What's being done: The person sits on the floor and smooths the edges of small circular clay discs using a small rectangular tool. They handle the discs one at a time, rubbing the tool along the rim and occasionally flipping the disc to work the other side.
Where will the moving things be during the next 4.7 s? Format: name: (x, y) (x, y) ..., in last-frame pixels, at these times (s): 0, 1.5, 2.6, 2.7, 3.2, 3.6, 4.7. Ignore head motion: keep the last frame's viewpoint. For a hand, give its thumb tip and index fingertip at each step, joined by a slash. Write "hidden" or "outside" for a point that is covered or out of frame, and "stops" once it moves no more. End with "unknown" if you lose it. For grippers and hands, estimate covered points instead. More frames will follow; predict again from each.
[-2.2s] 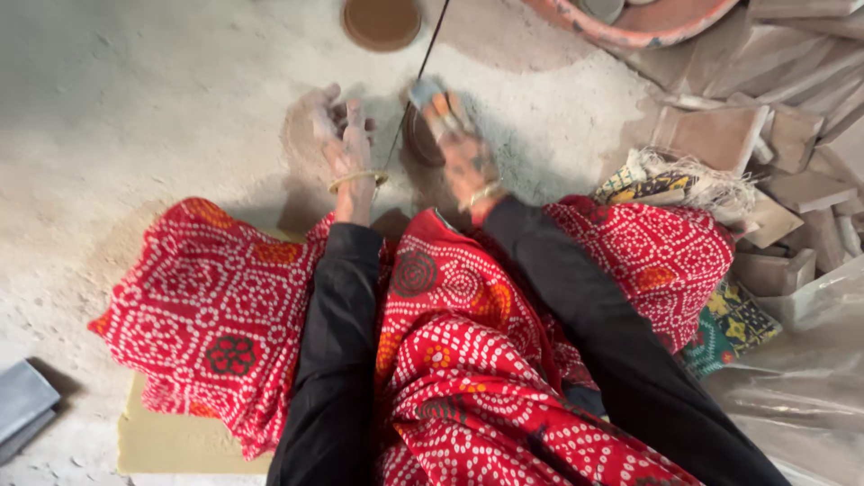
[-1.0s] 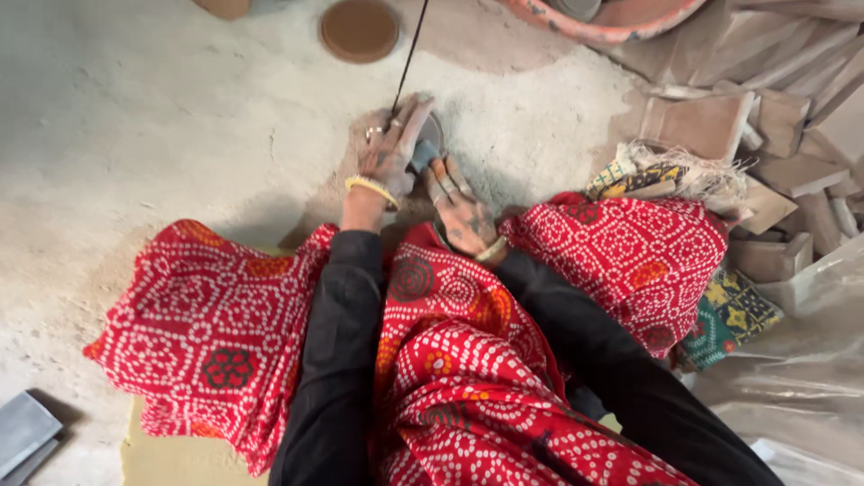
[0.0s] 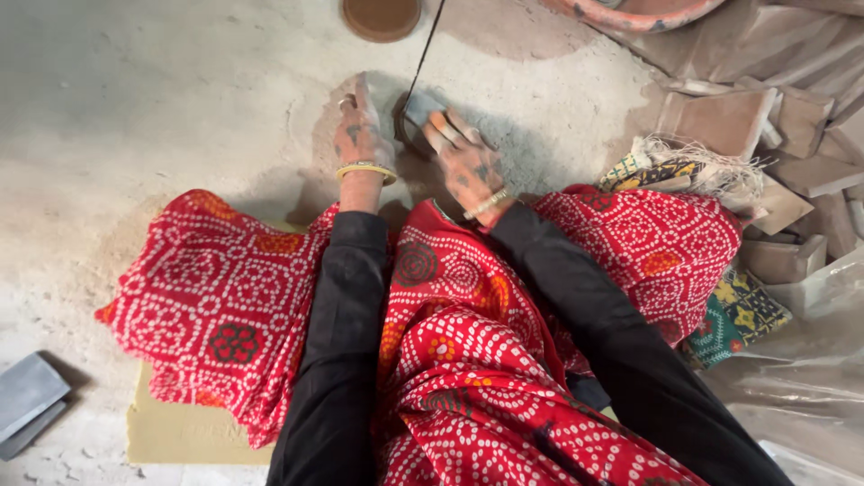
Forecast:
small brown clay disc: (412, 124) (412, 124) (439, 159) (432, 160) (445, 162) (435, 169) hidden
small gray rectangular sanding pad: (424, 109) (435, 124) (469, 134) (458, 142) (469, 147) (449, 154) hidden
left hand: (391, 137)/(358, 74) (336, 69)/(353, 83) (435, 170)/(409, 145) (435, 172)/(414, 144) (435, 178)/(435, 145) (434, 183)/(425, 172) (419, 161)/(435, 146)
right hand: (445, 163)/(430, 135) (436, 166)/(436, 127) (482, 158)/(477, 136) (474, 168)/(468, 145) (468, 168)/(470, 133) (459, 177)/(452, 153) (441, 164)/(446, 136)

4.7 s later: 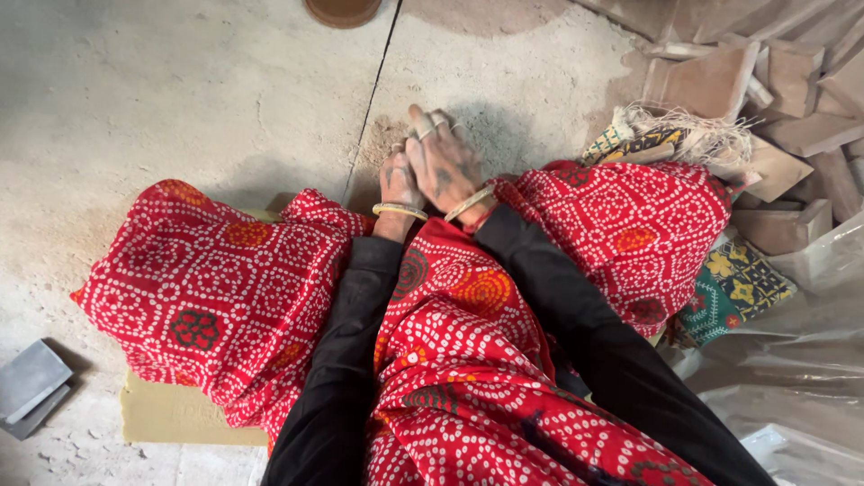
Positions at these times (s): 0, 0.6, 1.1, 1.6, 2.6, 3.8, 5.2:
left hand: (402, 147)/(418, 133) (426, 158)/(420, 138) (427, 159)/(413, 137) (431, 187)/(418, 142) (436, 168)/(418, 127) (430, 174)/(429, 130) (432, 165)/(431, 136)
right hand: (417, 147)/(421, 119) (418, 116)/(419, 114) (416, 127)/(410, 103) (427, 137)/(423, 111) (413, 143)/(416, 125) (430, 120)/(420, 101) (435, 134)/(420, 113)

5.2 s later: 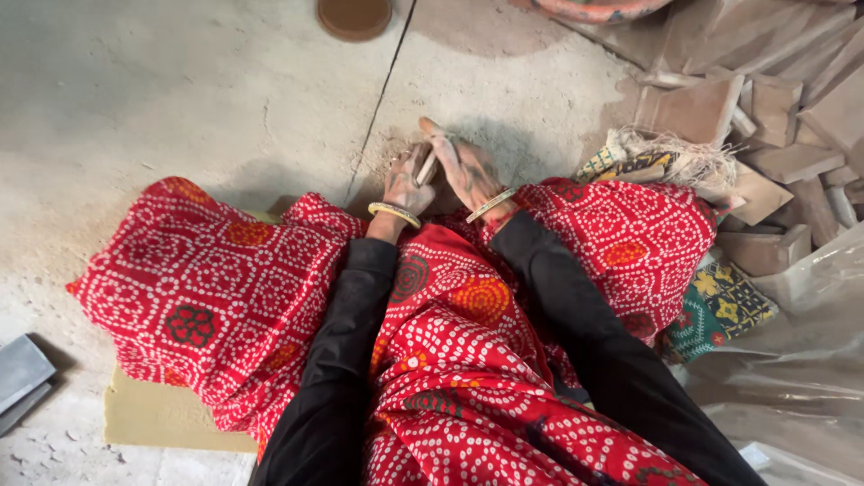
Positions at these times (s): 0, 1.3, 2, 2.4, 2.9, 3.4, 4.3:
small gray rectangular sanding pad: hidden hidden (425, 149) (437, 134) (437, 135) (424, 143) (431, 127)
left hand: (431, 175)/(432, 147) (430, 196)/(431, 163) (437, 189)/(430, 146) (441, 204)/(433, 146) (437, 202)/(429, 147) (441, 181)/(431, 141) (440, 178)/(431, 135)
right hand: (437, 144)/(423, 124) (436, 147)/(428, 128) (426, 175)/(414, 143) (440, 140)/(431, 118) (439, 139)/(428, 119) (434, 153)/(427, 120) (438, 138)/(428, 113)

